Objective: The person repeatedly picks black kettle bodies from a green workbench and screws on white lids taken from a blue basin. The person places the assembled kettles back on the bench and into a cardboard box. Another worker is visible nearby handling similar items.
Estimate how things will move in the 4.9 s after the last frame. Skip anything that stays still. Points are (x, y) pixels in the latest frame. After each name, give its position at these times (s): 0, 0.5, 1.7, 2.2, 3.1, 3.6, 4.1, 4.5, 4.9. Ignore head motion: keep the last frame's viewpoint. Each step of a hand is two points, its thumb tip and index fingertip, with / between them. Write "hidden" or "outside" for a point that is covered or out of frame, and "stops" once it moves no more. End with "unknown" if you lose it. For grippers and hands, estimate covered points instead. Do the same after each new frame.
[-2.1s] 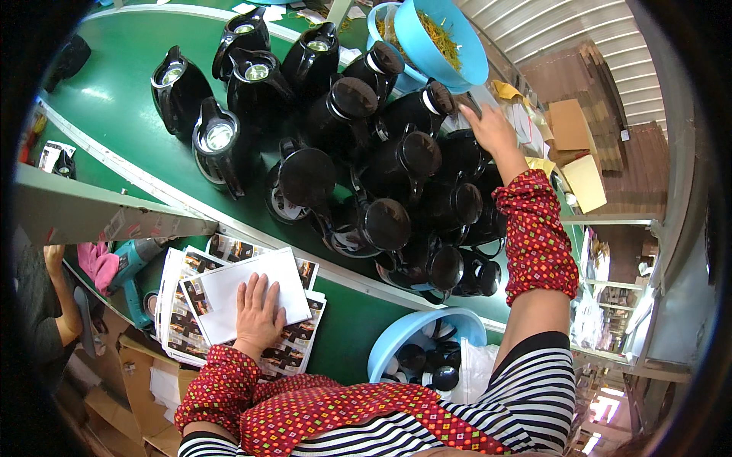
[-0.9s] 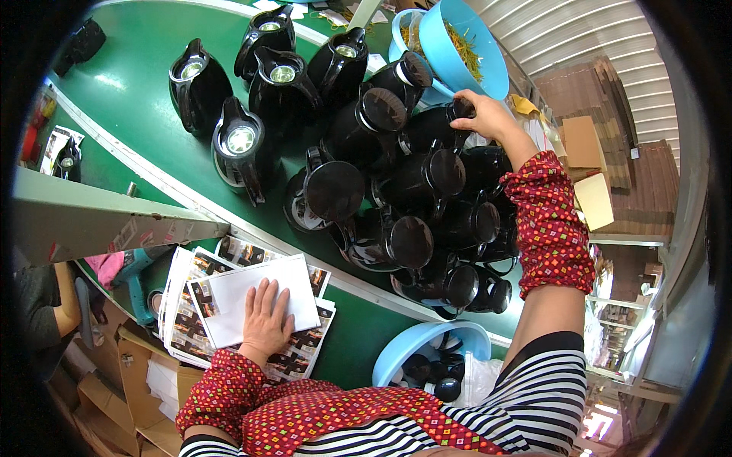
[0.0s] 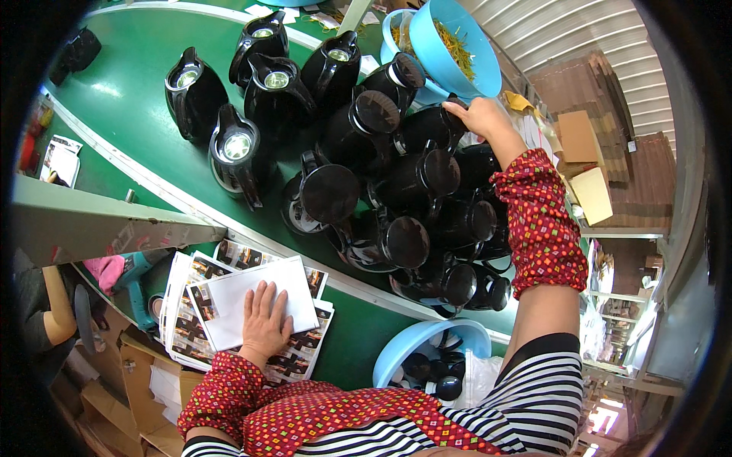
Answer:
black kettle lid: (456, 109) (456, 110) (466, 131) stops
black kettle lid: (440, 173) (440, 173) (444, 174) (445, 177) (447, 195) stops
black kettle lid: (406, 242) (406, 242) (406, 242) (406, 242) (415, 242) (419, 246) (416, 252) (418, 249) (420, 246)
right hand: (446, 118)/(459, 102) (441, 103)/(468, 116) (426, 185)/(454, 162) (439, 193)/(442, 146) (402, 259)/(421, 210) (413, 263)/(418, 220) (406, 270)/(411, 216) (424, 270)/(409, 223) (391, 247)/(437, 232)

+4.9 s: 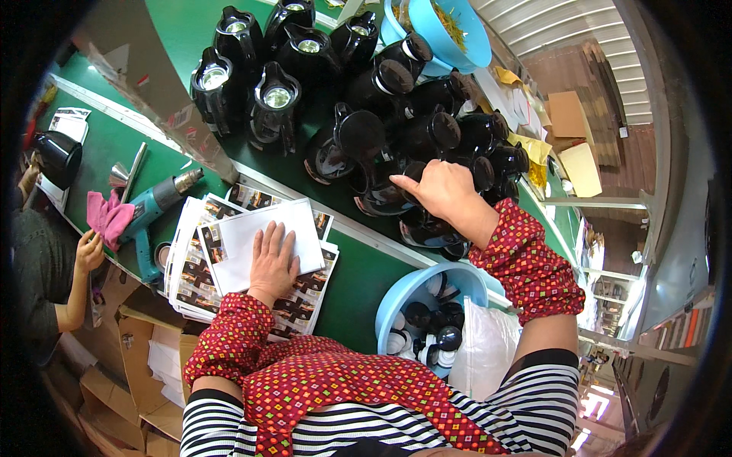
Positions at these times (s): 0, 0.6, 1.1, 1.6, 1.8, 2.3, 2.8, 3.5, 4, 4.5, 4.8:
black kettle lid: (420, 182) hidden hidden hidden hidden (432, 192) stops
black kettle lid: (360, 135) (358, 136) (361, 135) (363, 135) (364, 139) (366, 139) (375, 145) stops
black kettle lid: (395, 77) (395, 77) (395, 77) (395, 77) (395, 77) (395, 77) (396, 81) (401, 82) (401, 85) (407, 96) (407, 96)
right hand: (393, 184)/(434, 174) (367, 155)/(347, 119) (361, 162)/(356, 114) (367, 153)/(367, 107) (373, 165)/(356, 122) (340, 116)/(391, 108) (410, 107)/(387, 73) (395, 109)/(398, 68) (399, 105)/(398, 71) (413, 44)/(443, 51) (415, 61)/(426, 53)

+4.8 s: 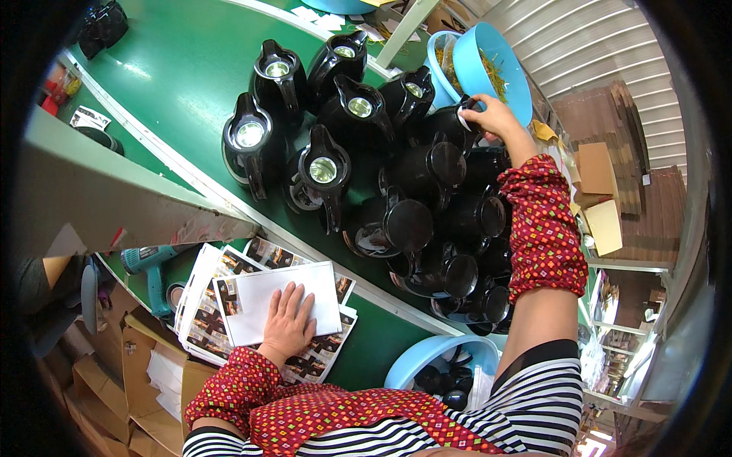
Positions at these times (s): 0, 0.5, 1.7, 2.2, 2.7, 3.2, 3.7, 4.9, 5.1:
black kettle lid: (472, 114) (475, 116) (476, 118) (490, 131) stops
black kettle lid: hidden hidden hidden hidden hidden hidden hidden (286, 343) (312, 197)
black kettle lid: hidden hidden hidden hidden hidden (395, 368) (391, 363) (300, 305) (282, 198)
black kettle lid: hidden hidden hidden hidden (421, 375) (423, 362) (434, 329) (373, 143) (369, 137)
left hand: (312, 321)/(310, 297) (312, 321)/(310, 297) (311, 322)/(310, 297) (308, 314)/(307, 288) (381, 357)/(397, 337) (391, 400)/(404, 364) (384, 390)/(398, 361) (302, 332)/(302, 280) (315, 227)/(329, 165)
right hand: (459, 118)/(470, 107) (462, 117)/(477, 90) (461, 107)/(481, 121) (515, 166)/(506, 176) (420, 394)/(435, 371) (419, 368)/(432, 356) (436, 334)/(436, 326) (362, 175)/(347, 144) (361, 176)/(349, 135)

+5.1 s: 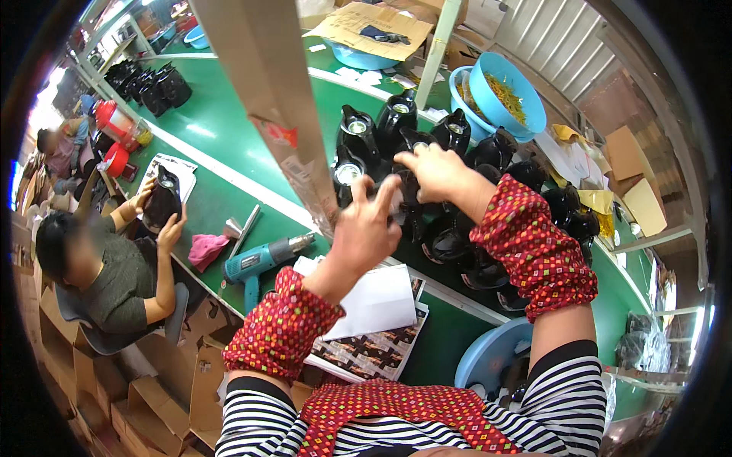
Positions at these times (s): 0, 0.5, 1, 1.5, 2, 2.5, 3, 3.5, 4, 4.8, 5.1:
black kettle lid: (387, 202) (415, 188) stops
black kettle lid: (368, 201) (345, 165) (360, 161) (349, 169) (360, 171) stops
black kettle lid: (419, 163) (414, 137) (431, 142) stops
black kettle lid: hidden hidden (439, 174) (458, 128) (462, 126) (464, 124) (463, 128) (465, 125) (467, 127) (471, 128) (473, 129)
left hand: (390, 224)/(395, 179) (367, 200)/(361, 162) (418, 142)/(421, 128) (381, 172)/(353, 150) (385, 288)/(387, 266) (367, 305)/(362, 283) stops
right hand: (418, 191)/(404, 164) (392, 150)/(402, 128) (440, 142)/(409, 161) (441, 128)/(449, 107) (477, 136)/(449, 116) (452, 128)/(458, 114) (482, 134)/(454, 122) (460, 131)/(461, 110) (467, 138)/(469, 114) (432, 122)/(459, 121) (438, 161)/(430, 134)

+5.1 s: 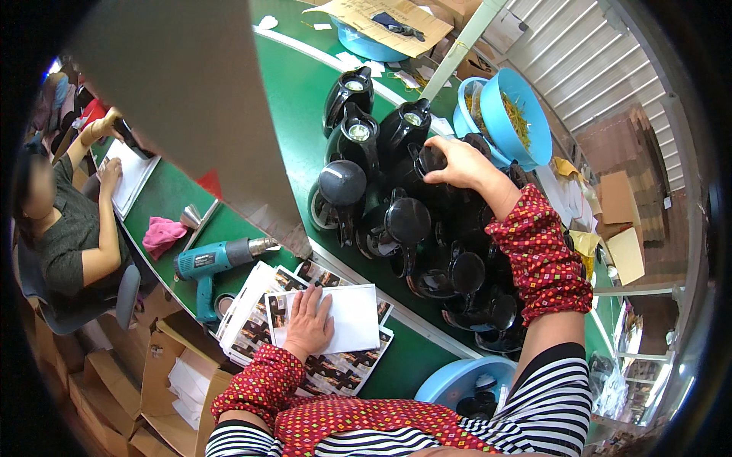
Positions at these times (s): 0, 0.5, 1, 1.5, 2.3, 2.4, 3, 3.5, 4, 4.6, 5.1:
black kettle lid: (407, 221) (407, 221) (407, 221) (407, 221) (401, 230) (403, 229) (405, 229) (413, 228) (409, 229) (398, 244) (398, 244)
black kettle lid: (342, 182) (342, 182) (342, 182) (342, 182) (342, 182) (342, 182) (342, 182) (342, 182) (342, 182) (350, 202) (350, 203)
black kettle lid: (433, 161) (433, 164) (434, 166) (435, 168) (413, 186) stops
right hand: (431, 179)/(428, 147) (429, 180)/(430, 134) (432, 175)/(438, 143) (418, 166)/(449, 158) (430, 239)/(393, 217) (417, 240)/(409, 198) (407, 242)/(419, 201) (437, 246)/(418, 198) (396, 229)/(433, 211) (361, 208)/(355, 172) (348, 212)/(352, 163)

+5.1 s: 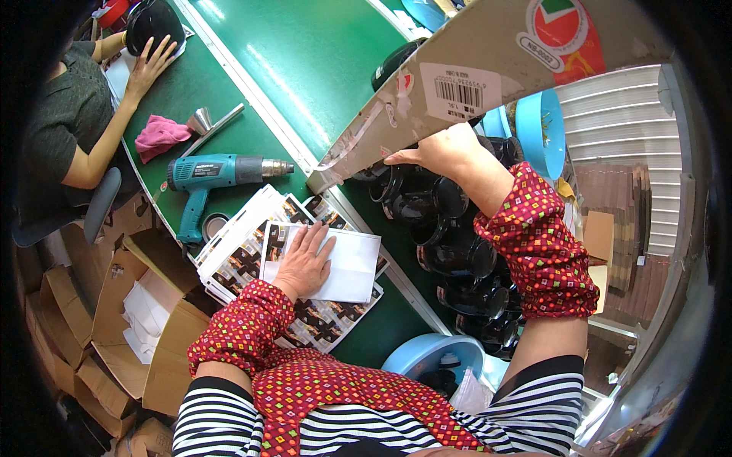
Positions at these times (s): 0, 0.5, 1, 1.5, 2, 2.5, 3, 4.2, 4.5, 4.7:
black kettle lid: (409, 149) (410, 152) (411, 156) (414, 159) (410, 153) (413, 155) (409, 153) (450, 209) stops
black kettle lid with white stopper: hidden hidden hidden hidden hidden hidden hidden (391, 387) (394, 375) (388, 360)
right hand: (388, 157)/(406, 113) (419, 160)/(393, 129) (407, 175)/(403, 125) (409, 167)/(404, 126) (401, 172)/(405, 124) (406, 175)/(414, 130) (384, 162)/(408, 137) (389, 398)/(415, 389) (392, 390)/(405, 383) (401, 389)/(409, 386)

